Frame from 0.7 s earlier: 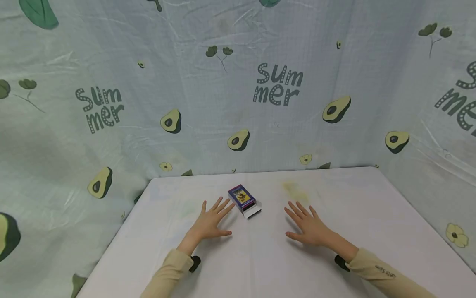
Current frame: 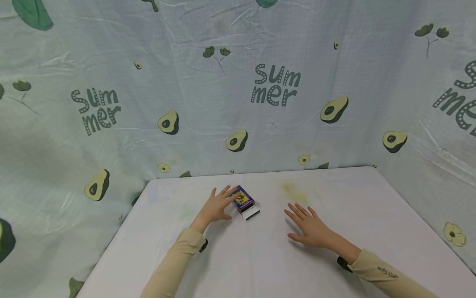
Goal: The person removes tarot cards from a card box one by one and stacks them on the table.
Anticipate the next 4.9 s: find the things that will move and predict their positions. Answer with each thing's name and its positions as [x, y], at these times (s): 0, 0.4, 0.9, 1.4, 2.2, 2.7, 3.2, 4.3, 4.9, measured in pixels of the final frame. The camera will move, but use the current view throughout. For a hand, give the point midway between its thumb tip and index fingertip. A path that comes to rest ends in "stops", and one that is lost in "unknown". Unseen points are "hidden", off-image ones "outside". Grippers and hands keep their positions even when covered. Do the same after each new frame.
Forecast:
purple tarot card box: [242, 199] [242, 199] [242, 199] [244, 202] [240, 211] [240, 212] [239, 220] [242, 233] [245, 236]
left hand: [233, 206] [236, 203] [239, 203] [241, 204] [238, 211] [240, 213] [240, 221] [242, 235] [245, 238]

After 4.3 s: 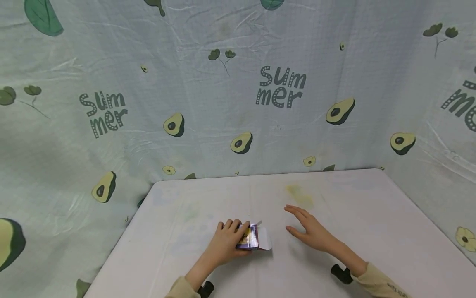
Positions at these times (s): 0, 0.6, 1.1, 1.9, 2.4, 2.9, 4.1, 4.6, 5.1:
right hand: [281, 218] [277, 222] [272, 229] [265, 234] [264, 234] [263, 235] [267, 238] [268, 238] [271, 236]

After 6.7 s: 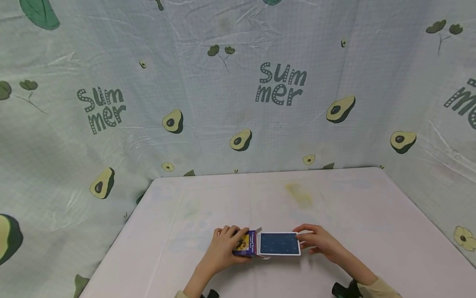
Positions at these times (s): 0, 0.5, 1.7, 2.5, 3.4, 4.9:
blue-backed tarot card: [279, 243] [285, 240] [306, 236] [329, 226] [341, 219] [332, 218]
left hand: [247, 244] [244, 244] [241, 245] [240, 247] stops
right hand: [290, 234] [296, 232] [318, 231] [344, 227] [351, 228] [346, 228]

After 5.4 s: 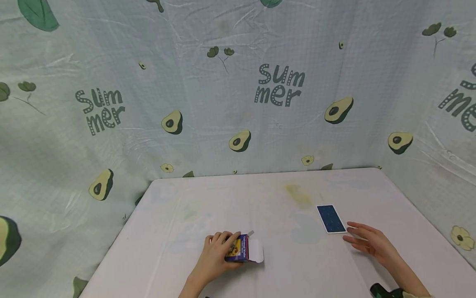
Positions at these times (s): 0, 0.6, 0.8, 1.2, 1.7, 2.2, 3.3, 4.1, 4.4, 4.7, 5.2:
purple tarot card box: [236, 248] [238, 247] [241, 245] [247, 242] [255, 242] [256, 245] stops
left hand: [239, 249] [241, 248] [245, 247] [250, 244] [259, 242] [261, 246] stops
right hand: [345, 228] [335, 226] [326, 227] [311, 226] [293, 230] [283, 238] [272, 243] [270, 244] [271, 244] [272, 244] [276, 243]

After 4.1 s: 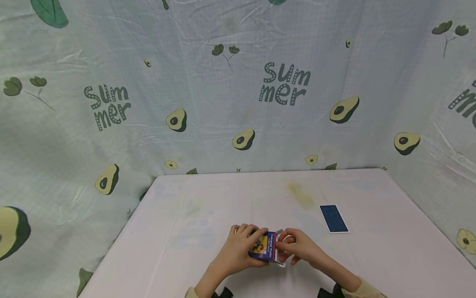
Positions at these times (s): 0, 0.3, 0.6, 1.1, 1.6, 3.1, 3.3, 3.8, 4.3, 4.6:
purple tarot card box: [262, 245] [261, 245] [260, 246] [259, 245] [257, 243] [252, 238] [252, 237] [250, 236] [246, 238] [242, 240]
blue-backed tarot card: hidden hidden [277, 248] [278, 248] [281, 246] [303, 216] [310, 210] [323, 202] [334, 209] [333, 212]
left hand: [266, 247] [265, 246] [264, 246] [264, 246] [261, 244] [255, 239] [255, 239] [253, 238] [249, 240] [245, 242]
right hand: [272, 243] [273, 243] [274, 243] [278, 241] [283, 236] [318, 217] [324, 213] [335, 208] [344, 218] [342, 219]

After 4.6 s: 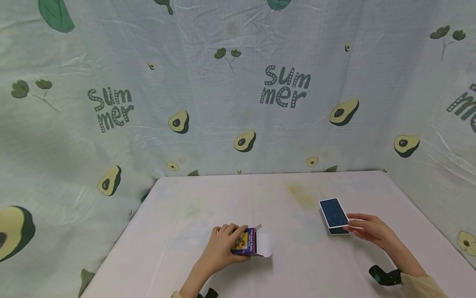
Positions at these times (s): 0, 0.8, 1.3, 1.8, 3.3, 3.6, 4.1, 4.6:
purple tarot card box: [243, 241] [243, 242] [245, 242] [246, 242] [247, 240] [248, 238] [251, 237] [255, 236]
left hand: [246, 242] [246, 243] [248, 244] [249, 244] [250, 241] [251, 240] [254, 238] [258, 238]
right hand: [343, 220] [344, 224] [344, 226] [347, 227] [331, 221] [321, 222] [308, 225] [299, 227]

